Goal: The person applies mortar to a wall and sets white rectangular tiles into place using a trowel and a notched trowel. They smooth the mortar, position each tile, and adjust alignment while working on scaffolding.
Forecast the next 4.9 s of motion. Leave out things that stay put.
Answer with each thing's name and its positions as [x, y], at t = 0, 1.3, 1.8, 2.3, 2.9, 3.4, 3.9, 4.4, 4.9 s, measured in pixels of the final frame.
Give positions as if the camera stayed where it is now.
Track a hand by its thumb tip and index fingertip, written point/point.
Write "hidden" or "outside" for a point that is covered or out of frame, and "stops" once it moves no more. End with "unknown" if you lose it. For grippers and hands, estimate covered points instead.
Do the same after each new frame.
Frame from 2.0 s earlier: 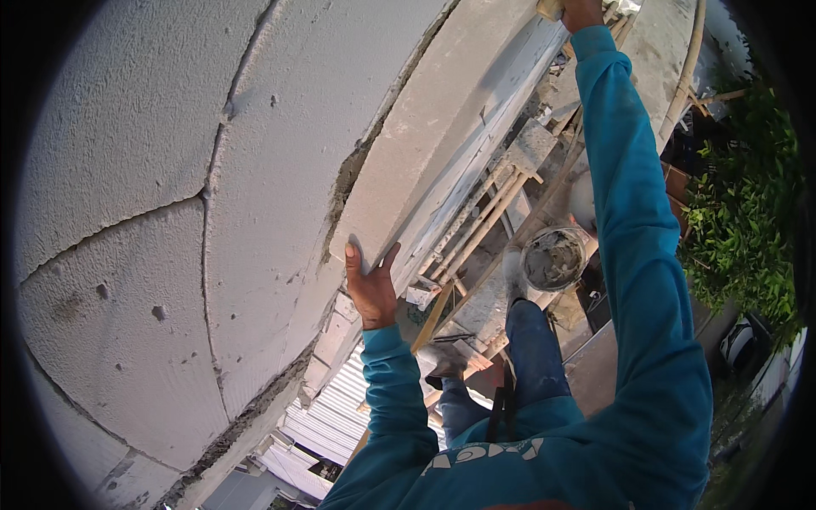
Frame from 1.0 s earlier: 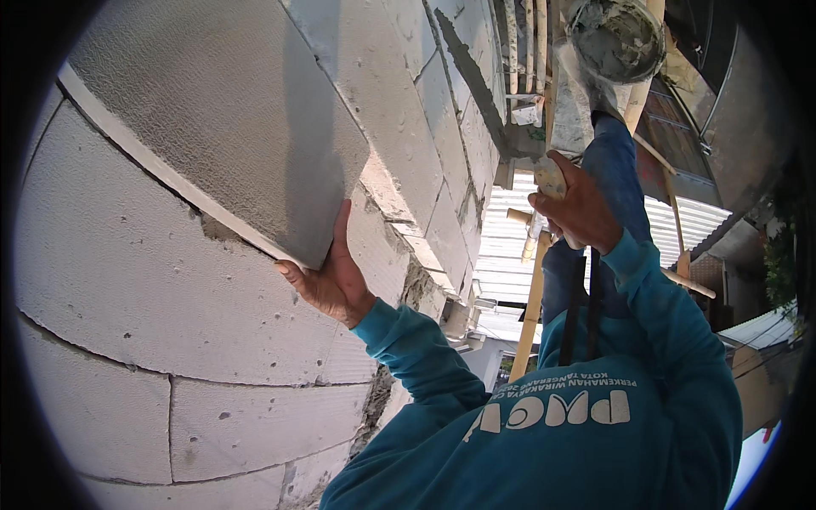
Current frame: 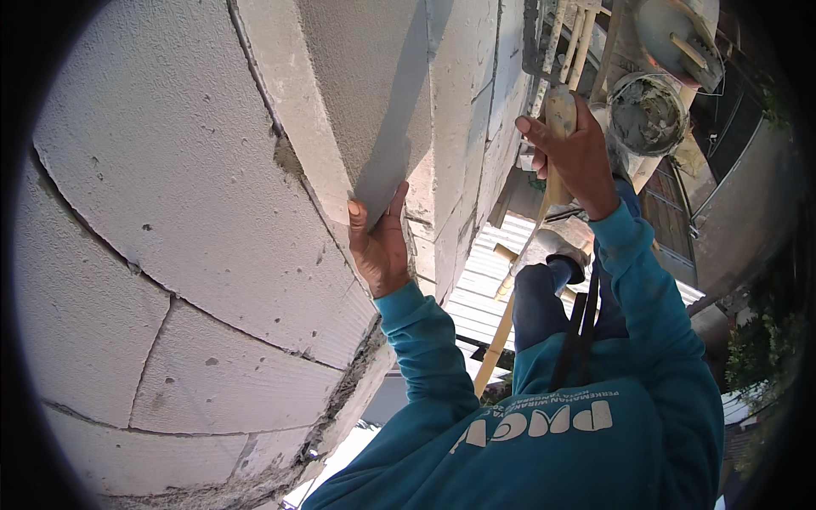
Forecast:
white rectangular block: [357, 83] [413, 1] outside [476, 35] [538, 225] [525, 255] [472, 275] [484, 281] [508, 285]
wooden-handled pointed trowel: [548, 70] hidden hidden hidden hidden hidden [607, 186] [523, 90] [543, 158]
left hand: [353, 205]/[358, 177] [391, 153]/[411, 130] [407, 148]/[429, 120] [426, 182]/[439, 144] [490, 323]/[446, 298] [516, 357]/[450, 335] [507, 325]/[448, 313] [512, 315]/[474, 313] [533, 312]/[506, 319]
right hand: [515, 123]/[536, 109] outside outside outside [632, 176]/[613, 156] [582, 190]/[572, 174] [593, 189]/[604, 182] [567, 146]/[572, 129] [585, 196]/[588, 178]

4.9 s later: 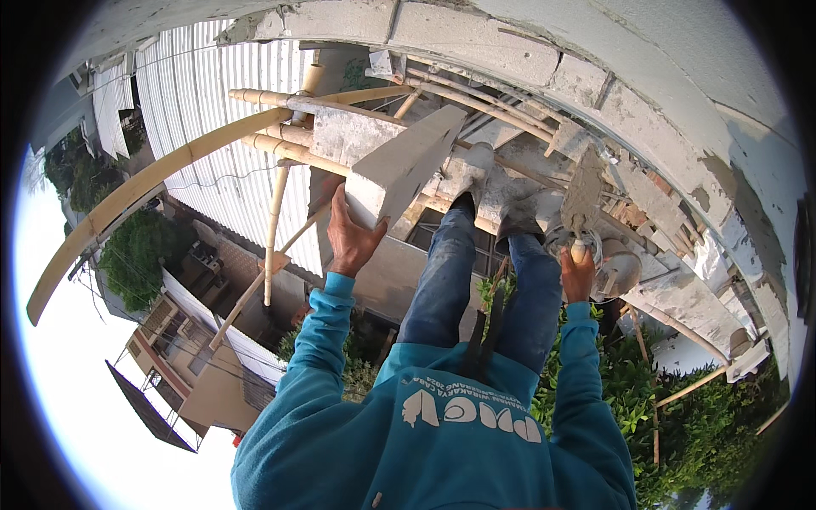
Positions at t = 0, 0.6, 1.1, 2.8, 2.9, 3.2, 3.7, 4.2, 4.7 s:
white rectangular block: [402, 166] [382, 193] [380, 195] stops
wooden-handled pointed trowel: [583, 204] [415, 175] [388, 178] [380, 173] [381, 172] [389, 164] [421, 120] [391, 165] [391, 171]
left hand: [383, 221]/[340, 185] [362, 262]/[327, 236] [363, 263]/[329, 238] [371, 264]/[337, 241] [372, 263]/[337, 240] [372, 259]/[337, 235] [366, 260]/[333, 237] [365, 271]/[331, 249] [364, 263]/[331, 241]
right hand: [564, 251]/[572, 247] [441, 241]/[448, 213] [422, 236]/[420, 209] [413, 236]/[414, 214] [410, 237]/[413, 215] [417, 227]/[418, 205] [422, 171]/[431, 170] [431, 196]/[435, 189] [434, 205]/[438, 197]

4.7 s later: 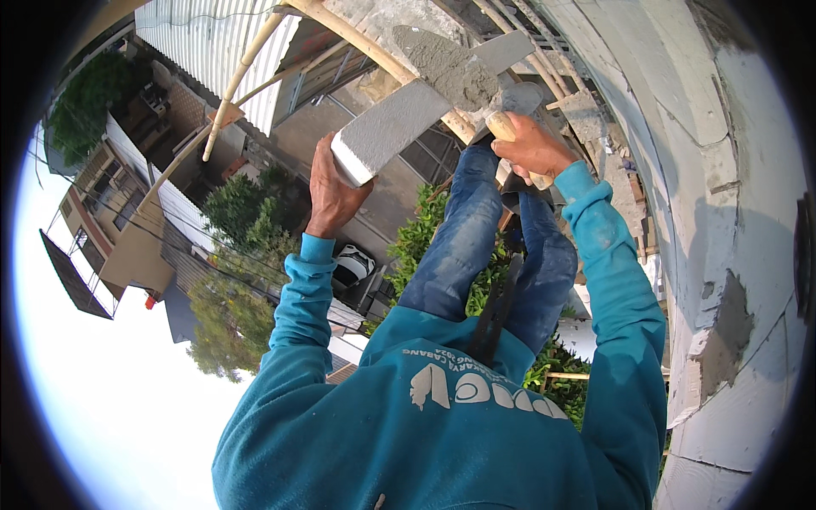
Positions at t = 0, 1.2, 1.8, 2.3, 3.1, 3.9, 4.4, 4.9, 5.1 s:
white rectangular block: [425, 105] [435, 101] [439, 97] [436, 73] [535, 124] [610, 268] [600, 267] [605, 214] [623, 199]
wooden-handled pointed trowel: [456, 76] [466, 64] [549, 88] [604, 167] [604, 245] [547, 233] [540, 236] [564, 189] [561, 178]
left hand: [372, 174]/[338, 132] [384, 169]/[350, 124] [404, 166]/[365, 119] [411, 134]/[366, 74] [453, 166]/[464, 89] [563, 261]/[628, 263] [557, 273]/[618, 264] [542, 439]/[699, 435] unknown
right hand: [493, 145]/[497, 134] [489, 155]/[503, 138] [534, 162]/[552, 153] [571, 219]/[582, 219] [557, 261]/[558, 260] [521, 224]/[517, 214] [523, 223]/[518, 216] [557, 174]/[552, 161] [551, 160]/[547, 149]

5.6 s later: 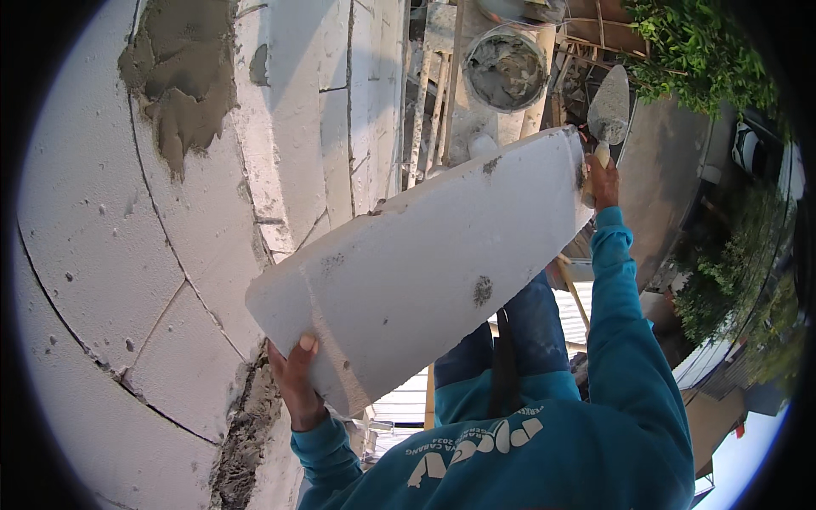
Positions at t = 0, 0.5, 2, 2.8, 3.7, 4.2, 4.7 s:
white rectangular block: [427, 270] [479, 175] [473, 136] stops
wooden-handled pointed trowel: [608, 117] [607, 136] [576, 27] outside [552, 1] outside [631, 82]
grey mortar bucket: [506, 70] [506, 70] [506, 70] [506, 70] [504, 72] [502, 33] [511, 34]
orange water bucket with notched trowel: [520, 9] hidden outside outside outside stops
left hand: [308, 338]/[289, 309] [406, 143]/[406, 148] [405, 130]/[398, 118] stops
right hand: [588, 155]/[591, 155] [593, 153]/[599, 162] [568, 8]/[557, 10] outside [539, 44]/[548, 41] [518, 15]/[529, 15] [609, 97]/[615, 99]

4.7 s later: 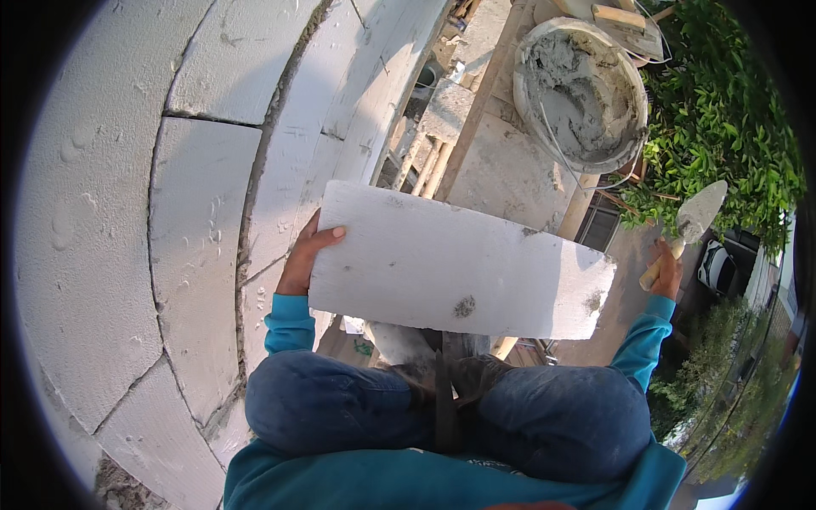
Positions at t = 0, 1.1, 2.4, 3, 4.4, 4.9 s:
white rectangular block: [459, 265] [468, 271] [518, 230] [458, 238] stops
wooden-handled pointed trowel: [694, 219] [617, 298] [689, 106] [735, 251] [610, 143] hidden
left hand: [342, 231]/[345, 207] [327, 228]/[335, 215] [406, 165]/[372, 121] [612, 93]/[608, 85] [437, 0]/outside unknown
right hand: [662, 238]/[663, 239] [610, 312]/[598, 309] [720, 188]/[733, 173] [706, 328]/[725, 318] [617, 196]/[611, 202] unknown

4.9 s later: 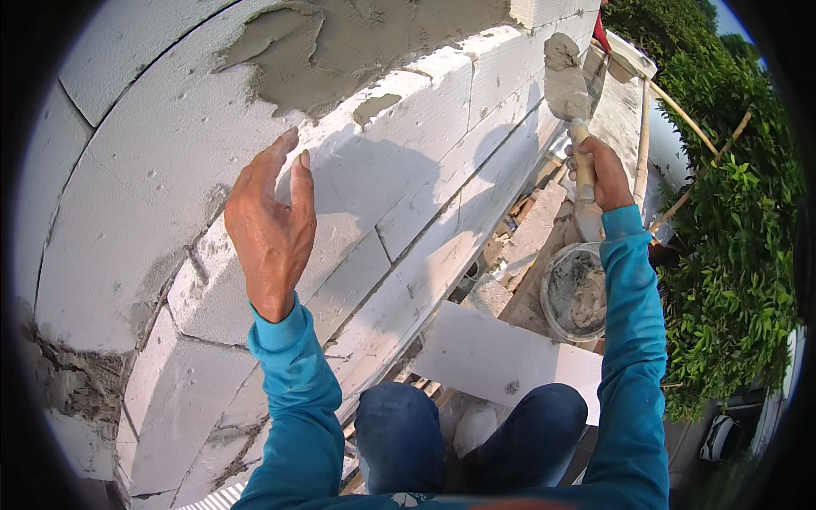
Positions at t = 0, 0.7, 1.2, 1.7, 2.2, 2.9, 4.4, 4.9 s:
wooden-handled pointed trowel: [569, 96] [539, 39] [511, 35] [471, 64] [442, 105] [412, 124] [624, 243] [588, 320]
left hand: [302, 164]/[288, 141] [292, 187]/[278, 172] [300, 185]/[282, 172] [305, 181]/[288, 169] [307, 185]/[290, 171] [312, 156]/[302, 141] [265, 186]/[255, 186] [262, 182]/[252, 183]
right hand: [581, 145]/[568, 137] [570, 88]/[566, 68] [556, 73]/[544, 62] [533, 128]/[513, 88] [515, 199]/[491, 139] [507, 211]/[471, 152] [646, 309]/[642, 270] [609, 344]/[602, 341]

